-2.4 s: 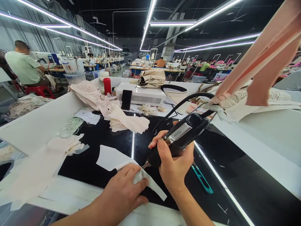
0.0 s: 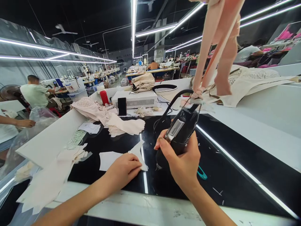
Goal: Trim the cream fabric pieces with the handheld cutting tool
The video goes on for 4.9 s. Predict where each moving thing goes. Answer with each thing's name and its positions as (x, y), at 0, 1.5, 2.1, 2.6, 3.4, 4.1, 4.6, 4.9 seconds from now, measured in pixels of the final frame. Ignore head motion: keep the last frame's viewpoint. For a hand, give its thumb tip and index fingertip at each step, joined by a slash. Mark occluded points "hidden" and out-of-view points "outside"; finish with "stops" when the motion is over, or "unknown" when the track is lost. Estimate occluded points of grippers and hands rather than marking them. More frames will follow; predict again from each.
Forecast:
black handheld cutting tool: (177, 133) (175, 143) (175, 144) (175, 143) (169, 137) (164, 135) (168, 140) (168, 139)
cream fabric piece: (126, 159) (126, 171) (125, 170) (125, 169) (126, 169) (126, 170) (132, 174) (132, 174)
left hand: (138, 168)/(143, 170) (151, 188)/(152, 189) (145, 187)/(148, 181) (144, 187)/(148, 181) (144, 189)/(150, 181) (148, 195)/(151, 182) (145, 194)/(145, 179) (142, 192)/(145, 178)
right hand: (158, 136)/(168, 130) (155, 145)/(164, 140) (155, 145)/(165, 141) (155, 144)/(166, 139) (152, 139)/(161, 134) (149, 137)/(156, 134) (150, 142)/(159, 134) (149, 142)/(160, 130)

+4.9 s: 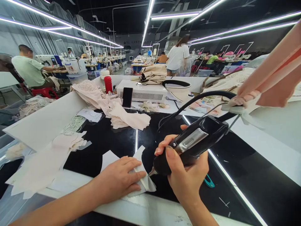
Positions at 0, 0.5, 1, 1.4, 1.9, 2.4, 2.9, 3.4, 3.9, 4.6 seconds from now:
black handheld cutting tool: (189, 144) (190, 145) (188, 144) (188, 143) (181, 137) (175, 134) (180, 138) (181, 140) (178, 136) (169, 130)
cream fabric piece: (132, 169) (132, 169) (132, 169) (131, 170) (132, 169) (133, 170) (137, 182) (135, 182) (137, 181) (140, 180)
left hand: (140, 187)/(145, 174) (140, 186)/(144, 174) (140, 187)/(144, 174) (142, 188)/(145, 174) (144, 188)/(146, 174) (144, 190)/(146, 175) (136, 166)/(144, 167) (129, 165)/(141, 169) (129, 168)/(140, 170) (131, 169)/(143, 171)
right hand: (163, 142)/(179, 131) (163, 143)/(178, 131) (163, 143)/(178, 131) (165, 140)/(181, 126) (161, 135)/(175, 123) (158, 134)/(168, 132) (159, 138)/(169, 137) (158, 140)/(170, 135) (157, 136)/(168, 133) (154, 130)/(164, 126)

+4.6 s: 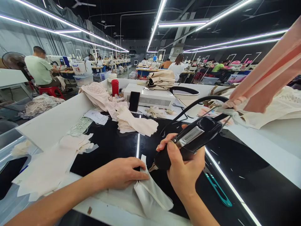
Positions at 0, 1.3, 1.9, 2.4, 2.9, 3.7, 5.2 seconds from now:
black handheld cutting tool: (187, 141) (236, 137) stops
cream fabric piece: (147, 190) (140, 194) (147, 190) (126, 182) (120, 148) (134, 120) (140, 122)
left hand: (137, 177)/(149, 180) (148, 175)/(147, 178) (148, 171)/(147, 171) (130, 175)/(125, 165) (123, 134)/(117, 134) (123, 118)/(125, 119) (90, 124)/(90, 121)
right hand: (167, 139)/(177, 136) (197, 176)/(197, 171) (159, 180)/(156, 167) unknown

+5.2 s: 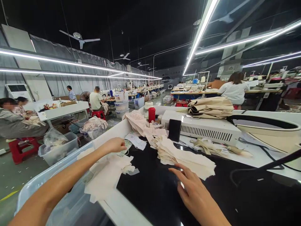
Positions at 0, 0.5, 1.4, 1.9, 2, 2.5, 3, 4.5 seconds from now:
cream fabric piece: (108, 175) (108, 175) (110, 173) (116, 173) (128, 184) outside outside outside
left hand: (129, 147)/(128, 144) (116, 160)/(114, 156) (123, 161)/(122, 157) (123, 156)/(118, 162) (128, 165)/(123, 169) (171, 213)/(154, 210) outside outside
right hand: (181, 180)/(168, 169) (170, 191)/(157, 183) (167, 199)/(155, 194) (154, 197)/(147, 188) (149, 195)/(145, 182) outside outside outside

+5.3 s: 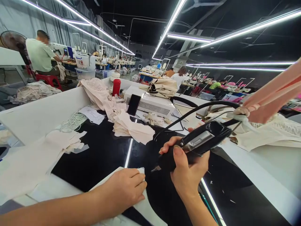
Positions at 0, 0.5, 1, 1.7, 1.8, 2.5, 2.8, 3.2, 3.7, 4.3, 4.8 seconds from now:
black handheld cutting tool: (194, 145) (183, 139) (187, 141) (186, 142) (186, 142) (188, 141) (187, 142) (185, 141) (183, 141) (190, 140) (227, 173)
cream fabric piece: (132, 195) (130, 193) (129, 193) (128, 192) (128, 192) (128, 192) (128, 192) (128, 192) (128, 192) (132, 190) (119, 169)
left hand: (147, 195)/(143, 185) (146, 195)/(144, 187) (143, 192)/(142, 187) (142, 193)/(142, 185) (144, 192)/(143, 182) (144, 193)/(142, 181) (143, 193)/(144, 179) (143, 193)/(140, 183) (142, 192)/(141, 182) (139, 184)/(140, 174) (145, 193)/(146, 192)
right hand: (173, 142)/(184, 133) (167, 140)/(177, 131) (166, 142)/(176, 133) (165, 143)/(176, 135) (165, 143)/(176, 135) (167, 141)/(177, 134) (165, 142)/(175, 134) (164, 141)/(174, 135) (163, 141)/(173, 133) (166, 140)/(177, 137) (192, 167)/(202, 153)

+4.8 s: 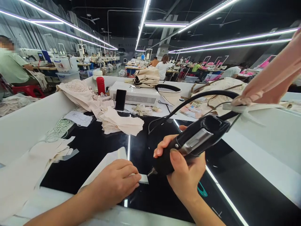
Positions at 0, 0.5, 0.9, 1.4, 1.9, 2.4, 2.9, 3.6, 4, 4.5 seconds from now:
black handheld cutting tool: (189, 143) (186, 144) (185, 144) (185, 142) (181, 143) (185, 147) (187, 150) (187, 149) (173, 138) (171, 137)
cream fabric piece: (113, 164) (111, 164) (111, 163) (111, 162) (111, 161) (112, 161) (115, 159) stops
left hand: (139, 180)/(141, 179) (140, 190)/(142, 178) (138, 189)/(140, 176) (138, 187)/(140, 177) (136, 186)/(140, 176) (136, 184)/(140, 176) (133, 173)/(136, 171) (133, 174)/(134, 174) stops
right hand: (171, 146)/(179, 132) (164, 146)/(176, 129) (164, 145)/(173, 141) (165, 143)/(174, 141) (162, 143)/(171, 141) (164, 148)/(172, 145) (163, 150)/(173, 146) (167, 150)/(176, 136) (154, 139)/(163, 135) (151, 140)/(160, 135)

